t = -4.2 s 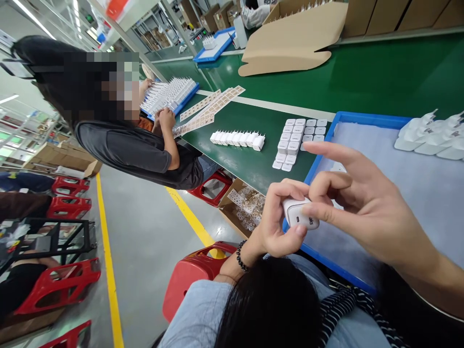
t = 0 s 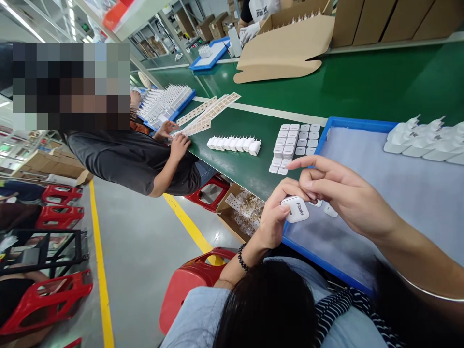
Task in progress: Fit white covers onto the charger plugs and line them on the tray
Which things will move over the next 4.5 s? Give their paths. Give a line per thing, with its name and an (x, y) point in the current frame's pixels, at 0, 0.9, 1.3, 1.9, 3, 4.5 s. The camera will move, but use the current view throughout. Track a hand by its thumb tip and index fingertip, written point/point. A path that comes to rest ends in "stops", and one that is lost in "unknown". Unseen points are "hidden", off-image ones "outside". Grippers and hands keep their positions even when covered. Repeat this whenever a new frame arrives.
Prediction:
white charger plug: (295, 209) (291, 163) (376, 122) (402, 132) (383, 129) (383, 129)
white charger plug: (254, 147) (254, 147) (254, 147) (254, 147) (254, 147) (261, 163)
white charger cover: hidden hidden (334, 165) (334, 165) (334, 165) (345, 160)
left hand: (288, 204)/(307, 204) (298, 163)/(293, 158) (370, 128)/(365, 127) (389, 127)/(380, 134) (342, 134)/(347, 119) (260, 167)/(268, 163)
right hand: (301, 185)/(287, 172) (298, 171)/(294, 154) (384, 118)/(381, 110) (434, 101)/(425, 98) (357, 164)/(351, 158) (343, 162)/(342, 164)

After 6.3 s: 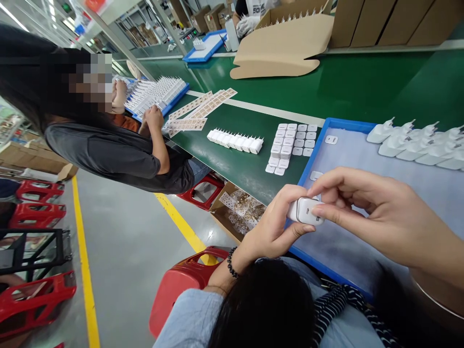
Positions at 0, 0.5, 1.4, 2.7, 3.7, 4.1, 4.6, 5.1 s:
white charger plug: (303, 211) (306, 215) (303, 213) (283, 207) (297, 207) (303, 206) (305, 212) (297, 206)
white charger cover: (310, 212) (313, 216) (310, 213) (284, 207) (299, 208) (307, 206) (309, 213) (301, 207)
left hand: (318, 233)/(318, 198) (323, 242)/(322, 204) (318, 238)/(319, 203) (298, 217)/(289, 202) (296, 206)/(295, 200) (307, 224)/(302, 200) (313, 228)/(305, 204) (313, 226)/(297, 190)
right hand: (312, 206)/(310, 202) (311, 209)/(326, 206) (306, 208)/(321, 202) (297, 179)/(298, 185) (299, 172)/(303, 180) (304, 172)/(305, 181) (313, 177)/(310, 178) (380, 167)/(332, 163)

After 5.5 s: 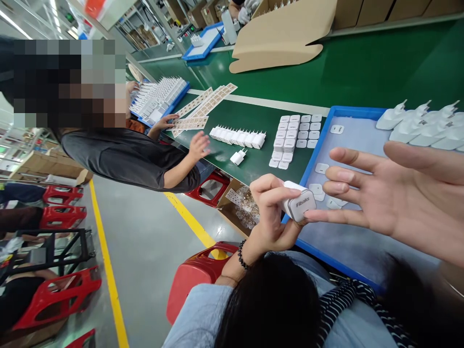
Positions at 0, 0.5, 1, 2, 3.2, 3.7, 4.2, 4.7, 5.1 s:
white charger plug: (298, 202) (296, 201) (287, 201) (309, 175) (378, 167) (360, 121) (373, 126) (377, 126) (379, 127)
white charger cover: (302, 205) (303, 206) (292, 203) hidden (362, 167) hidden hidden hidden hidden
left hand: (316, 220)/(298, 192) (306, 212)/(296, 202) (304, 215)/(285, 196) (301, 164)/(305, 156) (364, 181)/(366, 153) (355, 131)/(363, 110) (366, 136)/(365, 125) (364, 132)/(364, 135) (379, 136)/(371, 134)
right hand: (378, 145)/(329, 150) (383, 141)/(338, 141) (345, 154)/(320, 156) (373, 138)/(385, 147) unknown

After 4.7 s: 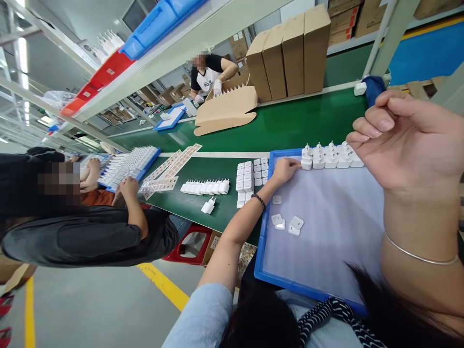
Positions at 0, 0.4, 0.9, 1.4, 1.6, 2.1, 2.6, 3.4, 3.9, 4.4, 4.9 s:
white charger plug: (208, 207) (208, 207) (208, 207) (208, 207) (215, 210) (215, 212) (246, 223) (232, 252) (228, 258) (228, 260) (227, 263)
white charger cover: (277, 219) (277, 219) (276, 216) (276, 213) (275, 212) (275, 206) (260, 195) (243, 248) (245, 256) stops
left hand: (301, 166)/(303, 169) (311, 168)/(307, 167) (293, 168)/(292, 163) (223, 218)/(207, 205) (211, 221)/(210, 201) (222, 214)/(222, 205) (261, 228)/(256, 213) (265, 268)/(253, 230) (266, 271)/(244, 238) (266, 273)/(248, 237) (262, 278)/(248, 239)
right hand: (379, 109)/(385, 106) (347, 122)/(351, 124) (277, 230)/(274, 215) (279, 219)/(275, 220) (283, 210)/(283, 215) (278, 204)/(278, 205) (262, 199)/(261, 192) (251, 241)/(248, 229) (252, 245)/(260, 256) (247, 245)/(251, 254) (247, 248)/(246, 255)

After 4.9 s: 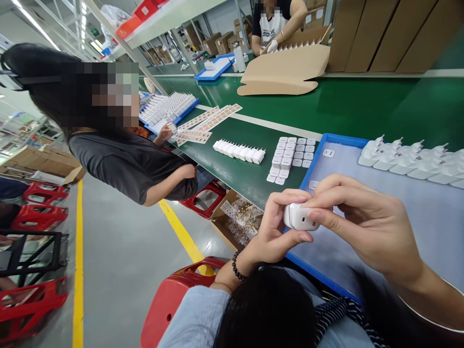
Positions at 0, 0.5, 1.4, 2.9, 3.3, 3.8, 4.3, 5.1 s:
white charger plug: (299, 217) (298, 216) (298, 213) (301, 219) (303, 214) (299, 211) (282, 209) (281, 205)
white charger cover: (305, 217) (304, 216) (305, 212) (309, 220) (309, 216) (304, 212) (283, 212) (282, 207)
left hand: (314, 245)/(301, 204) (315, 243)/(301, 206) (320, 237)/(303, 203) (323, 245)/(308, 211) (323, 242)/(305, 208) (312, 231)/(299, 203) (299, 217)/(280, 204) (290, 205)/(277, 202)
right hand: (305, 212)/(307, 218) (305, 211)/(305, 215) (305, 206)/(307, 214) (302, 210)/(315, 216) (304, 207)/(313, 213) (300, 206)/(307, 214) (303, 214)/(284, 203) (299, 208)/(284, 197)

